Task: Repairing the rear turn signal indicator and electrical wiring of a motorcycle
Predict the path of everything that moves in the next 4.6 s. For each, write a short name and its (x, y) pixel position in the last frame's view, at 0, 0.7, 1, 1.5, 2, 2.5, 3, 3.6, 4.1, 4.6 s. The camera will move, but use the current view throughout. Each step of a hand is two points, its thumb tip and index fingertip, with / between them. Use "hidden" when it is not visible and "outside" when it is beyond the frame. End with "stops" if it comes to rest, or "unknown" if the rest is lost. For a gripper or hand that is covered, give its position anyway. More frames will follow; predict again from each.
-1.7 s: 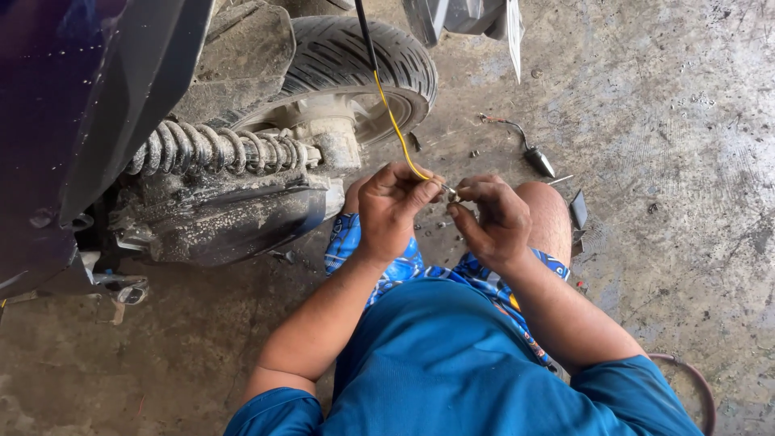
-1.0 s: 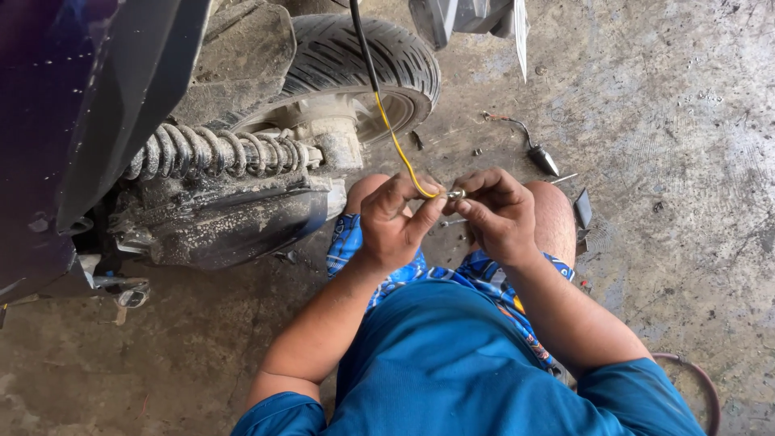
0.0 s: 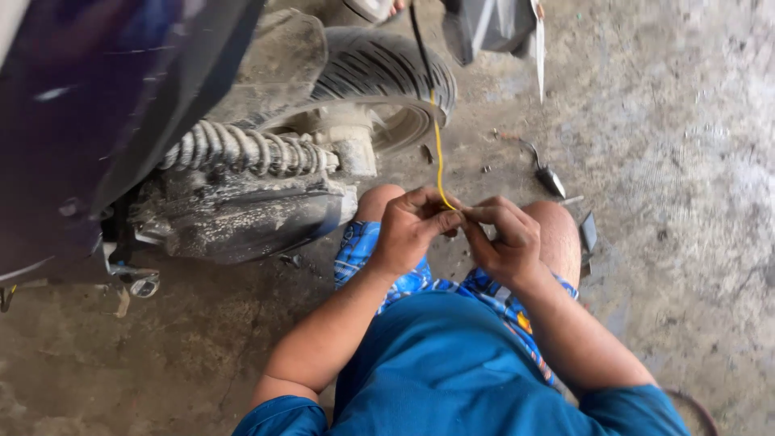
black turn signal with clear lens: (460, 36) (460, 36) (460, 36) (460, 36) (460, 36) (460, 36) (460, 36) outside outside (444, 13)
yellow wire with black sleeve: (436, 124) (427, 131) (421, 123) (424, 143) (423, 125) (419, 131) (414, 113) (377, 75) (347, 72) (424, 97)
small silver nut: (465, 215) (447, 213) (446, 194) (415, 106) (415, 87) hidden hidden hidden hidden hidden
left hand: (463, 213)/(458, 203) (461, 234)/(463, 203) (451, 207)/(450, 188) (420, 110)/(421, 99) (424, 93)/(416, 79) (414, 77)/(411, 71) outside outside outside (438, 40)/outside
right hand: (460, 216)/(464, 212) (449, 217)/(466, 208) (458, 222)/(476, 209) (448, 229)/(460, 218) (445, 226)/(448, 211) (436, 221)/(434, 199) (436, 212)/(435, 193) (458, 25)/outside (450, 23)/outside (448, 23)/outside

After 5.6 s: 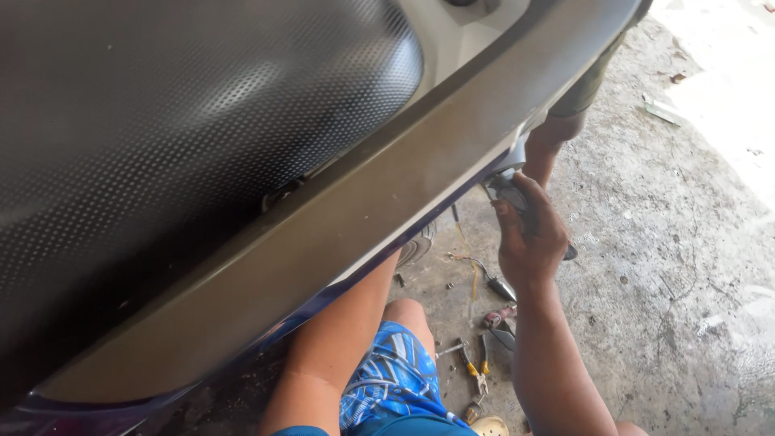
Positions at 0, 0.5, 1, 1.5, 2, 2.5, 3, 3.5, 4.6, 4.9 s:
yellow wire with black sleeve: (459, 228) (468, 231) (483, 243) (478, 239) (467, 236) (477, 240) (470, 243) (476, 251) (474, 232) (467, 225)
left hand: (453, 174)/(450, 151) (483, 168)/(474, 153) (501, 165)/(501, 160) (496, 173)/(510, 168) (494, 194)/(494, 176) (492, 184)/(491, 175) (492, 185)/(491, 175) (496, 183)/(496, 174) (487, 179)/(493, 168) (494, 177)/(499, 166)
right hand: (502, 203)/(518, 178) (496, 202)/(516, 180) (489, 202)/(519, 167) (540, 203)/(537, 177) (534, 202)/(531, 183) (526, 200)/(528, 174) (521, 187)/(496, 196) (525, 208)/(530, 169) (503, 183)/(524, 173) (509, 191)/(523, 174)

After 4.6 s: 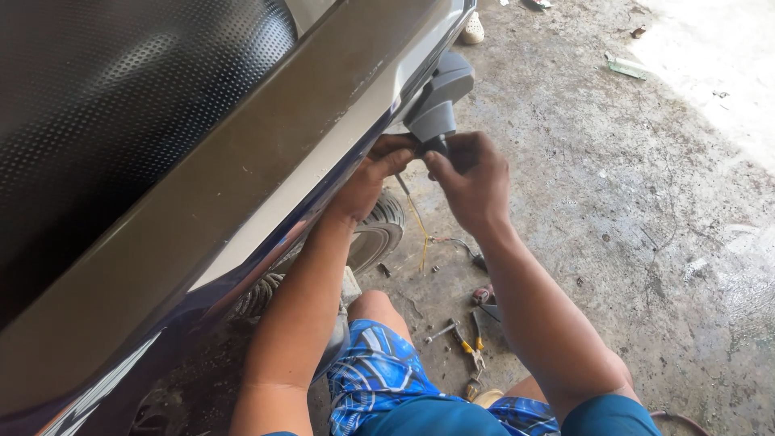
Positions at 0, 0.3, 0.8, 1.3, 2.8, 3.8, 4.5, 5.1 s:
yellow wire with black sleeve: (413, 206) (404, 200) (410, 198) (410, 206) (402, 202) (424, 198) (444, 204) (431, 214)
left hand: (415, 152)/(421, 141) (419, 149)/(424, 138) (420, 152)/(423, 146) (414, 140)/(421, 146) (418, 147)/(417, 145) (422, 150)/(420, 146) (408, 170)/(417, 153) (414, 149)/(416, 142)
right hand: (425, 152)/(449, 141) (435, 160)/(445, 141) (431, 160)/(451, 139) (433, 156)/(450, 139) (444, 152)/(453, 142) (430, 164)/(450, 145) (437, 158)/(452, 143) (422, 167)/(437, 146)

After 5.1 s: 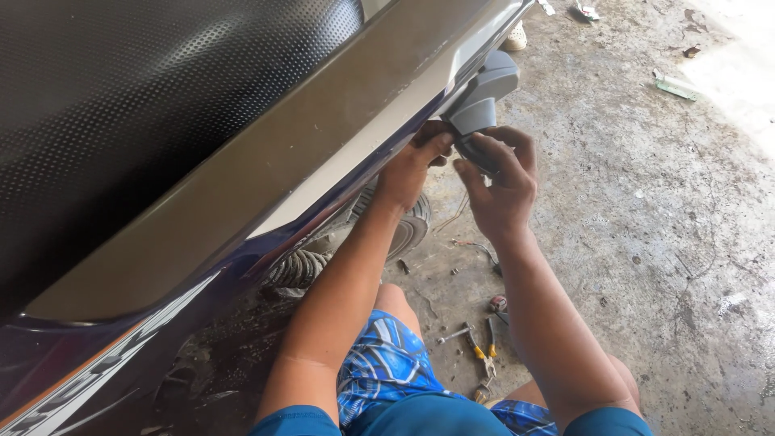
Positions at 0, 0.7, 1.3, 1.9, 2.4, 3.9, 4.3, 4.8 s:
yellow wire with black sleeve: (460, 206) (457, 199) (460, 189) (458, 195) (459, 193) (452, 199) (456, 207) (460, 216)
left hand: (451, 141)/(453, 134) (449, 133)/(449, 140) (454, 139)/(463, 131) (456, 139)/(456, 131) (455, 134)/(438, 122) (450, 139)/(455, 136) (447, 146)/(438, 131) (442, 146)/(445, 131)
right hand: (458, 156)/(475, 136) (457, 159)/(488, 146) (468, 155)/(499, 140) (460, 163)/(489, 146) (457, 162)/(487, 144) (458, 160)/(487, 145) (460, 155)/(494, 137) (452, 157)/(480, 139)

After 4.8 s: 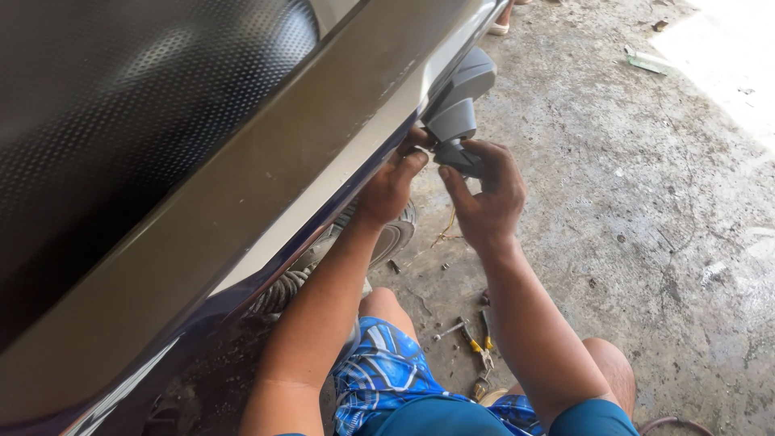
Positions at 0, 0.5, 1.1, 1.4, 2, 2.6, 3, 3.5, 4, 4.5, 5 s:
yellow wire with black sleeve: (449, 224) (447, 225) (443, 218) (444, 214) (441, 212) (438, 215) (424, 219) (430, 212) (435, 204) (420, 215) (406, 225)
left hand: (425, 152)/(427, 136) (430, 148)/(428, 146) (436, 137)/(432, 135) (432, 136)/(426, 136) (440, 141)/(425, 129) (406, 152)/(404, 137) (378, 161)/(383, 141) (390, 147)/(399, 119) (436, 148)/(424, 141) (424, 146)/(412, 149) (430, 160)/(430, 147)
right hand: (436, 165)/(464, 144) (437, 166)/(467, 151) (435, 166)/(466, 150) (435, 164)/(466, 149) (433, 165)/(465, 148) (439, 175)/(479, 157) (461, 169)/(482, 144) (452, 172)/(476, 153) (438, 171)/(468, 153) (443, 171)/(472, 154) (450, 170)/(480, 154)

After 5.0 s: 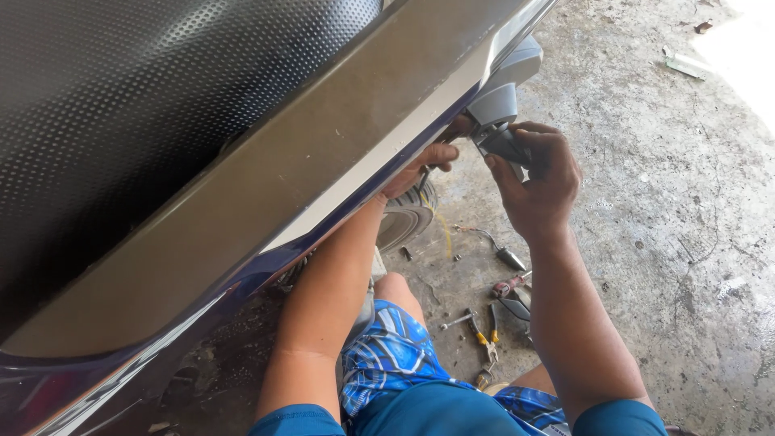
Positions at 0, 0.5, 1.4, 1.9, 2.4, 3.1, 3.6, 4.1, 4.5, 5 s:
left hand: (466, 139)/(466, 126) (464, 139)/(475, 118) (470, 137)/(482, 123) (469, 137)/(483, 122) (466, 131)/(480, 129) (464, 131)/(478, 126) (464, 130)/(477, 124) (471, 140)/(484, 125) stops
right hand: (487, 151)/(521, 136) (483, 146)/(516, 131) (482, 147)/(517, 133) (480, 150)/(516, 138) (481, 152)/(515, 140) (482, 152)/(516, 140) (487, 151)/(519, 135) (494, 142)/(523, 122) (492, 139)/(521, 113) (508, 141)/(523, 113)

